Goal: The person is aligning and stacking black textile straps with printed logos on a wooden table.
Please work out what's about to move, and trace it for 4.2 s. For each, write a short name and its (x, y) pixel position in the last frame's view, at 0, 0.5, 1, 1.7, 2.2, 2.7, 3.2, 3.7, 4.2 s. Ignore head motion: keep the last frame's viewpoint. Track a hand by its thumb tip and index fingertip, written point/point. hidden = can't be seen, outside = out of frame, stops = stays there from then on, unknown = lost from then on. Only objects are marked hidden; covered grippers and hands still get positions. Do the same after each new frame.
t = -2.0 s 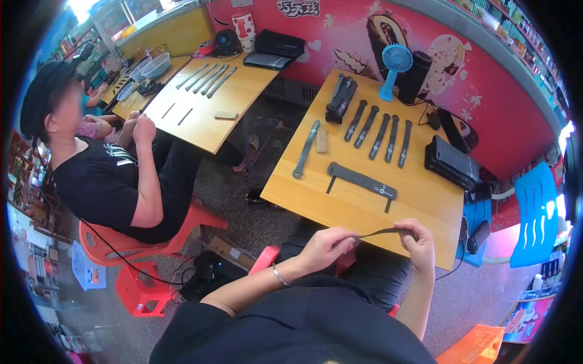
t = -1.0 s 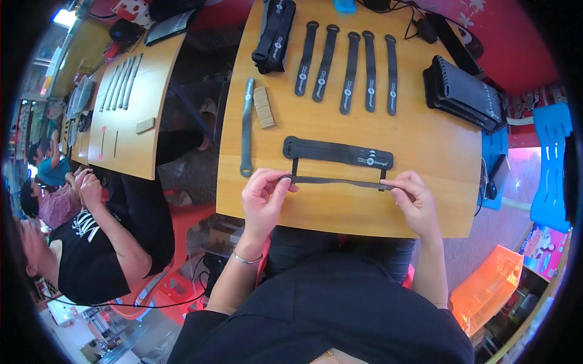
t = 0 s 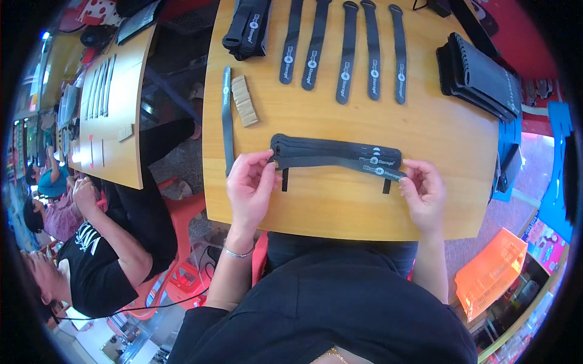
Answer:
left hand: (274, 164)/(274, 154) (274, 160)/(264, 144) stops
right hand: (401, 178)/(406, 162) (403, 170)/(410, 163) (402, 168)/(413, 162) (402, 168)/(414, 164) (401, 168)/(414, 163) stops

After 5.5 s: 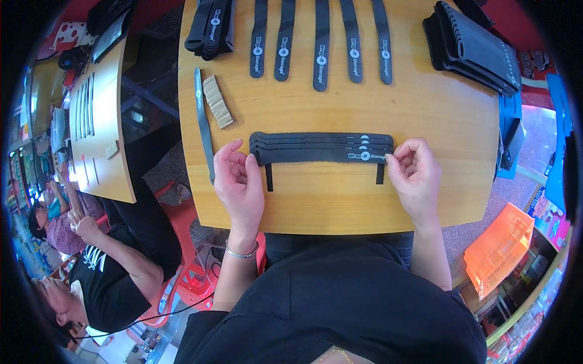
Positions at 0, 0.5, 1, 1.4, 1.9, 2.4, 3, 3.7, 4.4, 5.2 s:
left hand: (253, 155)/(243, 140) (253, 155)/(242, 140) (253, 156)/(242, 141) (254, 156)/(242, 141) (254, 156)/(243, 141) (256, 156)/(244, 141) (254, 154)/(246, 142) (250, 154)/(247, 143) (249, 154)/(250, 145) (342, 184)/(347, 148)
right hand: (391, 153)/(402, 153) (390, 153)/(402, 153) (391, 152)/(402, 153) (390, 152)/(402, 154) (390, 153)/(401, 154) (391, 152)/(402, 154) (390, 151)/(401, 154) (390, 152)/(402, 153) (389, 152)/(403, 152) (390, 179)/(394, 147)

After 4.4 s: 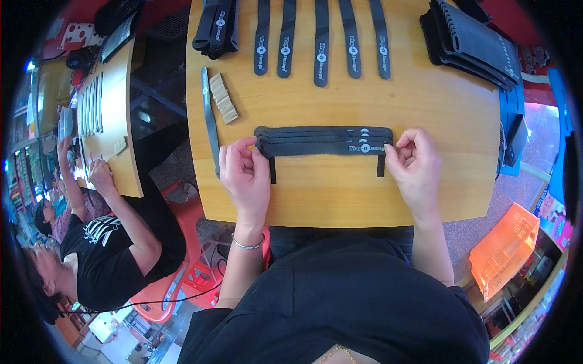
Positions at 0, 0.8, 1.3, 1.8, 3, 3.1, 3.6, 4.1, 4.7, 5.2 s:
left hand: (255, 149)/(256, 139) (344, 178)/(349, 142) (350, 181)/(351, 140) (340, 185)/(321, 131) (335, 181)/(313, 129) (333, 181)/(311, 129) (329, 175)/(309, 128) (327, 170)/(308, 126) (316, 172)/(300, 131) (317, 174)/(293, 130)
right hand: (391, 146)/(404, 145) (392, 172)/(395, 140) (363, 185)/(372, 144) (369, 182)/(383, 135) (404, 68)/(417, 51) (415, 84)/(426, 68) (475, 132)/(468, 116) (477, 138)/(473, 122) (504, 90)/(516, 76) (502, 80)/(519, 70)

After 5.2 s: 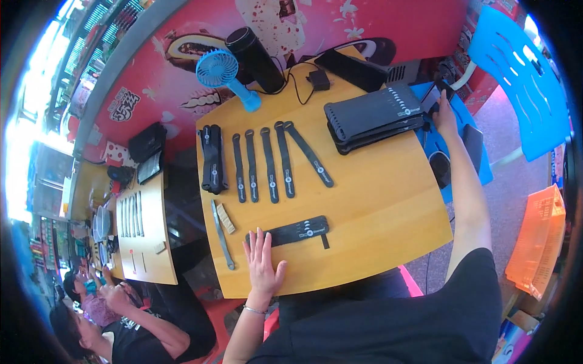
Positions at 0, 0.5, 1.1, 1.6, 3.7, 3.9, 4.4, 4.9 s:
black strap with white logo: (310, 154) (310, 154) (310, 154) (310, 154) (310, 154) (310, 154) (304, 138) (303, 140)
black strap with white logo: (285, 159) (285, 159) (285, 159) (285, 159) (285, 159) (285, 159) (285, 159) (281, 142)
right hand: (439, 111)/(447, 87) (429, 158)/(441, 133) (401, 180)/(400, 173) (404, 178)/(403, 172) (362, 189)/(356, 179) (315, 180)/(310, 164) (320, 154)/(314, 138) (325, 154)/(319, 144)

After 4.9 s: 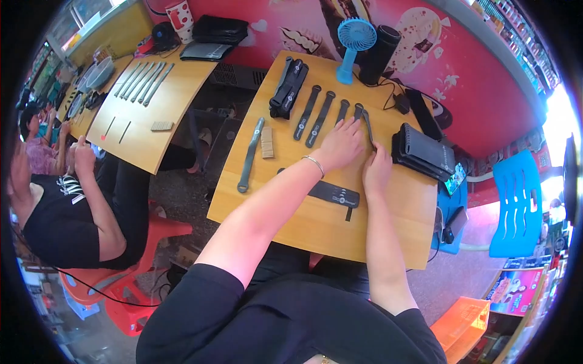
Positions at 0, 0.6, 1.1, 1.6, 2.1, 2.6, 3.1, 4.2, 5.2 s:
black strap with white logo: (369, 130) (381, 146) (443, 154) (331, 206) (317, 220) (319, 205) (320, 193) stops
black strap with white logo: (356, 118) (350, 136) stops
left hand: (361, 146)/(362, 130) (357, 145)/(355, 129) (365, 137)/(363, 129) (306, 189)/(328, 201) (287, 209)/(294, 203) (277, 196)/(284, 190) (275, 192)/(281, 186) (274, 188)/(273, 170) (274, 189)/(273, 169)
right hand: (376, 152)/(378, 141) (400, 157)/(396, 149) (437, 184)/(446, 171) (363, 225)/(355, 212) (345, 238)/(347, 218) (357, 222)/(358, 212) (369, 212)/(364, 204) (362, 214)/(370, 200) (361, 211)/(370, 201)

